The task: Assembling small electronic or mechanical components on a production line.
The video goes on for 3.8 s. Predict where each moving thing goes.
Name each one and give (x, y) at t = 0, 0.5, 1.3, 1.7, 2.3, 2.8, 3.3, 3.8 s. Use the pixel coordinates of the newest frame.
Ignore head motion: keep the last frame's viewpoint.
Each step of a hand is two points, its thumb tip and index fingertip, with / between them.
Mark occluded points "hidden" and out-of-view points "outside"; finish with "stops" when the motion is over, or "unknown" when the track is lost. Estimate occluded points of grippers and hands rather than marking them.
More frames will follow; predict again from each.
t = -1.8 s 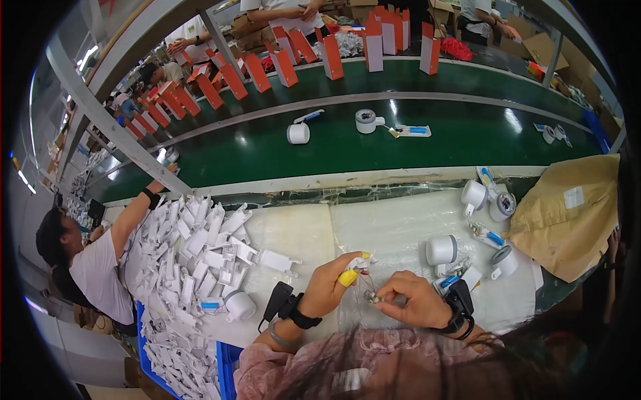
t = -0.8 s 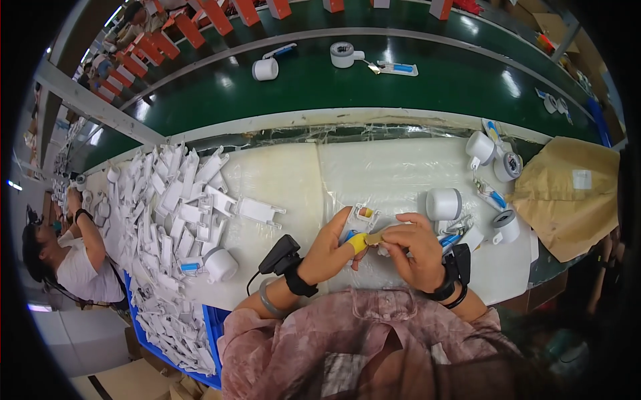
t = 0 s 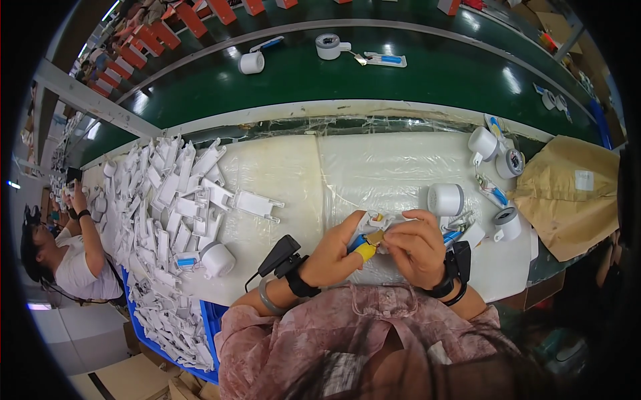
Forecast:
white mini fan assembly with blue battery: (372, 229) (372, 230) (372, 230) (372, 231) (374, 230) (374, 232) (375, 229) (375, 253)
left hand: (365, 252)/(374, 219) (368, 253)/(376, 224) (369, 246)/(376, 220) (370, 253)/(378, 219) (375, 244)/(378, 223) (375, 248)/(380, 223) (375, 247)/(380, 220) (381, 241)/(391, 225)

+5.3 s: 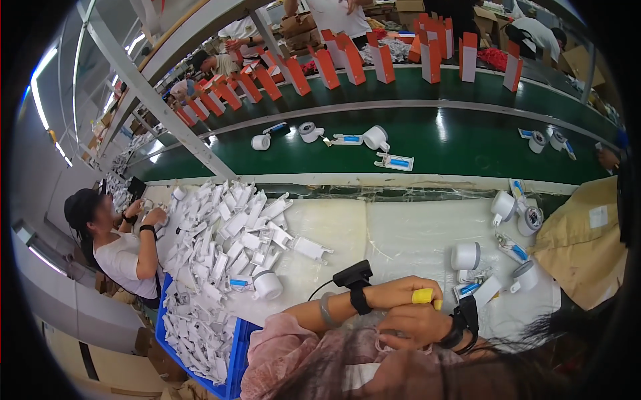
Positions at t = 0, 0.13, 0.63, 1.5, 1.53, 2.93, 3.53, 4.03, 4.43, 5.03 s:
white mini fan assembly with blue battery: (535, 141) (535, 141) (535, 141) (535, 141) (535, 141) (535, 141) (535, 141) (531, 144) (536, 171) (433, 292)
left hand: (432, 299)/(434, 304) (435, 302)/(431, 308) (433, 293)/(428, 303) (433, 297)/(430, 305) (432, 294)/(429, 302) (422, 256)/(418, 270) (485, 153)/(485, 130) (492, 152)/(496, 131) (452, 172)/(451, 154) (427, 319)/(442, 270)
right hand: (383, 335)/(382, 329) (380, 344)/(377, 337) (379, 343)/(376, 337) (378, 343)/(377, 337) (378, 342)/(377, 337) (378, 331)/(377, 324) (422, 316)/(423, 310) (422, 323)/(419, 312) (434, 315)/(439, 301) (461, 272)/(439, 271)

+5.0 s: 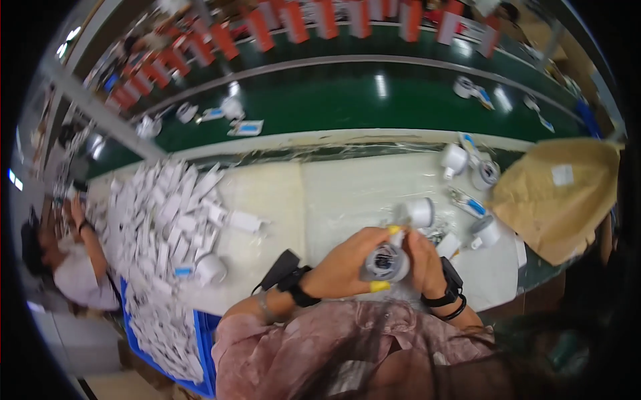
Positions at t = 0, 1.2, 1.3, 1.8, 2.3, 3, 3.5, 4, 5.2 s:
white mini fan assembly with blue battery: (387, 260) (345, 235) (339, 237) (336, 224) (341, 228) (343, 230) (342, 231) (344, 231) (347, 233)
left hand: (385, 285)/(392, 231) (349, 231)/(358, 224) (343, 228)/(352, 222) (349, 244)/(354, 228) (348, 260)/(354, 229) (350, 255)/(355, 229) (350, 252)/(355, 228) (351, 253)/(355, 230) (355, 253)/(361, 236)
right hand: (413, 231)/(388, 231) (380, 232)/(379, 221) (376, 238)/(374, 228) (369, 246)/(368, 239) (367, 249)/(368, 241) (367, 247)/(369, 241) (366, 248)/(367, 241) (366, 247)/(367, 241) (366, 254)/(366, 245)

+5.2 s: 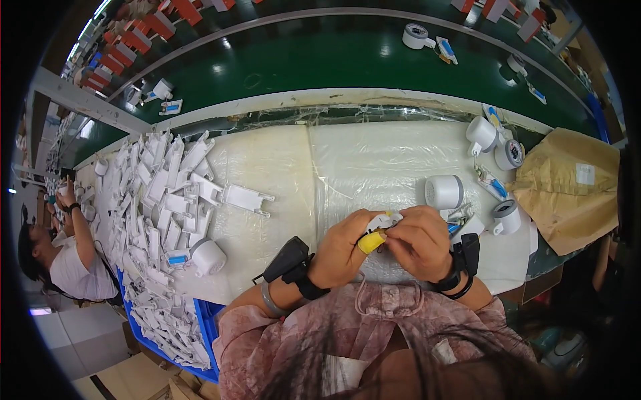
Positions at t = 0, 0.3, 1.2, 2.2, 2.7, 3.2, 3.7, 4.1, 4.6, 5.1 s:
white mini fan assembly with blue battery: (382, 225) (382, 217) (293, 75) stops
white mini fan assembly with blue battery: (446, 197) (446, 197) (418, 203) (383, 217) (379, 212) (362, 202) (362, 204) (354, 198) (351, 196) (380, 206)
left hand: (378, 237)/(385, 217) (354, 203)/(369, 202) (384, 211)/(382, 174) (390, 212)/(394, 203) (374, 223)/(371, 205) (361, 209)/(359, 186) (360, 194)/(368, 183) (357, 189)/(363, 178) (356, 196)/(364, 177) (376, 218)/(385, 191)
right hand: (389, 238)/(394, 231) (385, 238)/(390, 229) (406, 218)/(414, 175) (411, 211)/(403, 199) (409, 212)/(411, 209) (392, 235)/(394, 224) (393, 215)/(397, 198) (390, 232)/(387, 218) (393, 223)/(394, 215) (404, 220)/(408, 217)

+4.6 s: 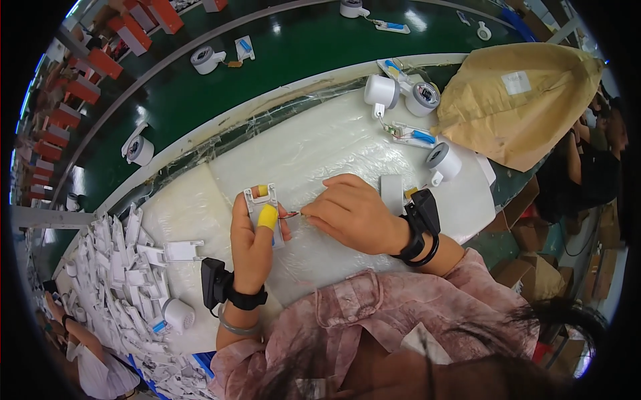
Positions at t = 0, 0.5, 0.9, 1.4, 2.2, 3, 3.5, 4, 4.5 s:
white mini fan assembly with blue battery: (265, 211) (194, 253) (186, 262) (188, 262) (183, 271) (181, 269) (256, 182) (130, 106) (130, 106)
white mini fan assembly with blue battery: (212, 58) (212, 58) (212, 58) (212, 58) (212, 58) (212, 58) (212, 58) (212, 58) (160, 118)
left hand: (266, 210)/(268, 189) (296, 222)/(295, 193) (302, 232)/(301, 199) (306, 232)/(302, 202) (312, 229)/(306, 199) (303, 223)/(307, 205) (224, 146)/(250, 151) (173, 104)/(170, 90) (171, 120)/(170, 120)
right hand: (313, 221)/(308, 214) (321, 215)/(319, 211) (323, 216)/(318, 215) (323, 216)/(318, 215) (324, 214)/(319, 214) (322, 217)/(319, 217) (314, 215)/(312, 212) (308, 225)/(306, 220) (307, 224)/(307, 219)

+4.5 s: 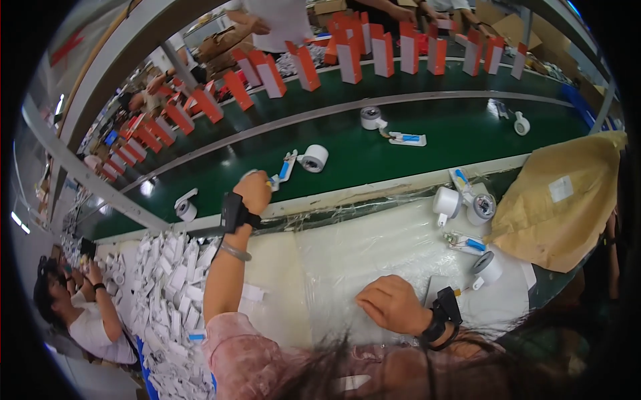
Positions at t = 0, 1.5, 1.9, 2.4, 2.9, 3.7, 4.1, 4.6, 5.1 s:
white mini fan assembly with blue battery: (258, 180) (361, 321) (343, 308) (341, 301) (343, 293) (338, 289) (343, 299) stops
left hand: (268, 185)/(267, 184) (361, 310)/(370, 277) (351, 302)/(358, 286) (351, 280)/(361, 273) (354, 298)/(364, 277) (349, 288)/(353, 277) (357, 289)/(368, 280) (362, 303)/(359, 273) (361, 305)/(363, 279)
right hand: (362, 303)/(363, 299) (374, 316)/(365, 314) (373, 319)/(371, 313) (379, 286)/(382, 279) (378, 295)/(375, 290) (383, 290)/(382, 285) (383, 290)/(385, 289) (376, 295)/(374, 292) (376, 295)/(374, 292)

